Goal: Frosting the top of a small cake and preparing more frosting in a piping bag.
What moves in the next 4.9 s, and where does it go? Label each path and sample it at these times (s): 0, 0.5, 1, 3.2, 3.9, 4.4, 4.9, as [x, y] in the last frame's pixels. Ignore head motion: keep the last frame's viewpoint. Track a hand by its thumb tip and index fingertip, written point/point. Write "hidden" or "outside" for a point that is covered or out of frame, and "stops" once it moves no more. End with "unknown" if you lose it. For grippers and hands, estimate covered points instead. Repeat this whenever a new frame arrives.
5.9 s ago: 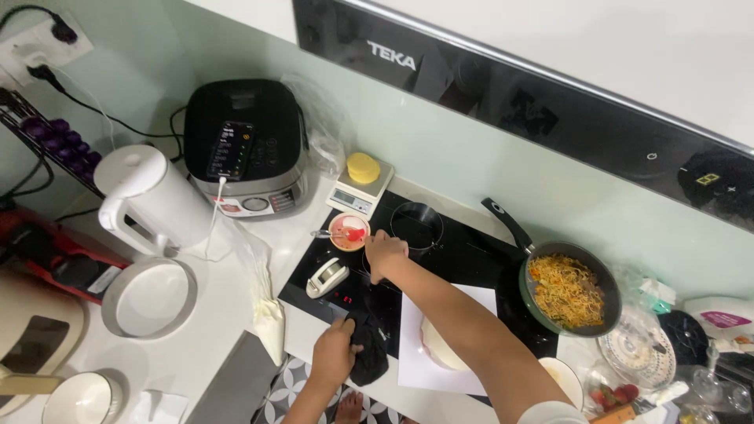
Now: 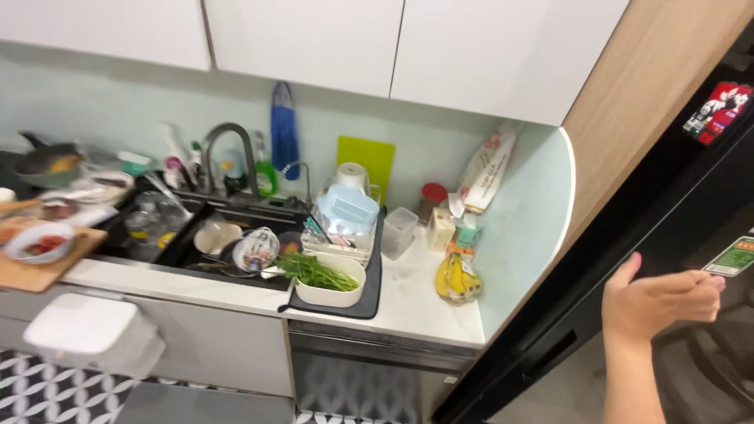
piping bag of white frosting: hidden hidden [196, 344] hidden [157, 363] [147, 288] [94, 267]
gold-handled scissors: hidden [17, 243] [17, 243] [33, 240] [103, 306] [84, 276] [31, 206]
white trash bin lid: [80, 324] [80, 324] [80, 324] [80, 324] [103, 334] [65, 298] [20, 253]

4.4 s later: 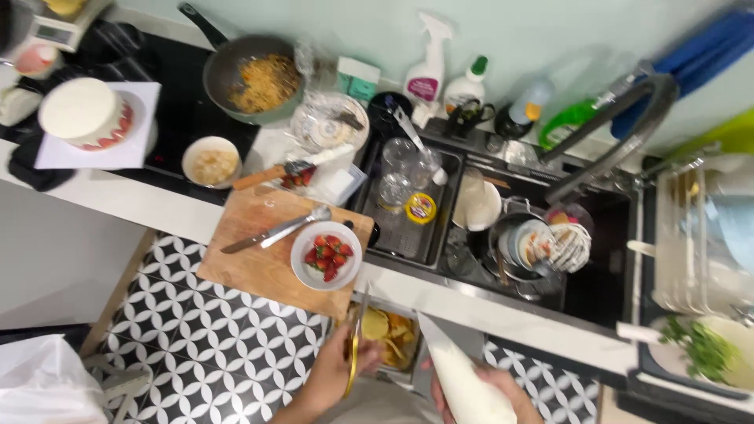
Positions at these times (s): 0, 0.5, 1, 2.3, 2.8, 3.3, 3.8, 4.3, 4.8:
piping bag of white frosting: [467, 384] outside [451, 421] outside outside [464, 423] [462, 423] [457, 418] [451, 408]
gold-handled scissors: [356, 344] [373, 353] [361, 352] [362, 405] [363, 405] [360, 415] [353, 418] [349, 416] [352, 411]
white trash bin lid: [353, 388] [330, 387] stops
left hand: [373, 358]/[369, 340] [438, 380]/[397, 358] [374, 350]/[359, 338] outside/[377, 398] outside/[376, 398] outside/[374, 408] outside outside outside/[373, 422]
right hand: [472, 380]/[426, 369] outside/[437, 402] [496, 408]/[420, 376] [512, 416]/[421, 374] unknown

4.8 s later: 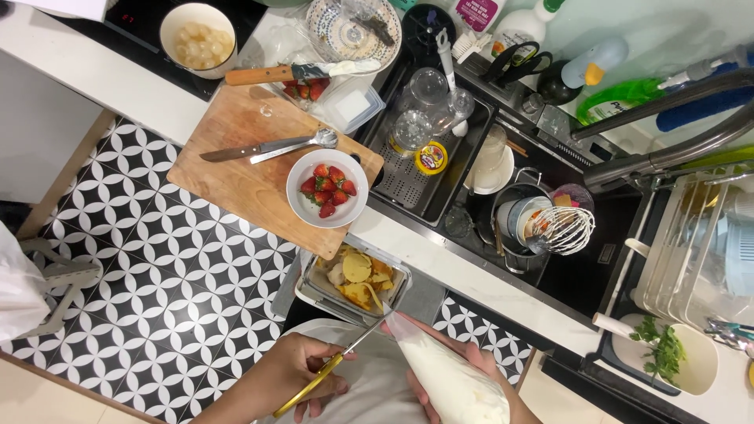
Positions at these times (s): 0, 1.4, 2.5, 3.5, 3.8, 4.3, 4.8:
piping bag of white frosting: [450, 377] outside outside [462, 423] [461, 422] [463, 422] [468, 423]
gold-handled scissors: [338, 358] [407, 353] [355, 371] [350, 370] [347, 370] [343, 371] [333, 338]
left hand: [344, 388]/[352, 364] [451, 423]/[429, 374] [349, 397]/[369, 358] [332, 393]/[367, 358] [322, 394]/[363, 355] [319, 395]/[353, 361] [331, 367]/[345, 329]
right hand: [477, 336]/[392, 322] outside/[428, 367] [511, 416]/[407, 371] [502, 393]/[402, 367] [498, 399]/[400, 366] stops

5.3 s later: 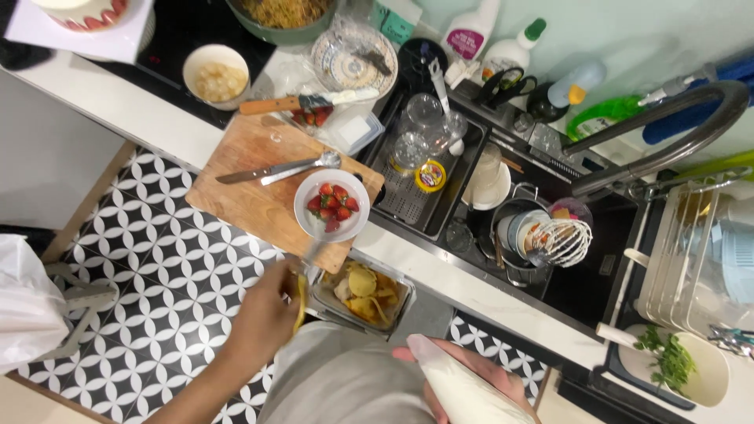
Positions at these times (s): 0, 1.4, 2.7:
piping bag of white frosting: [469, 391] outside outside
gold-handled scissors: [303, 283] [321, 194] [321, 194]
left hand: [315, 305]/[308, 287] outside outside
right hand: [450, 355]/[409, 354] [17, 253]/outside outside

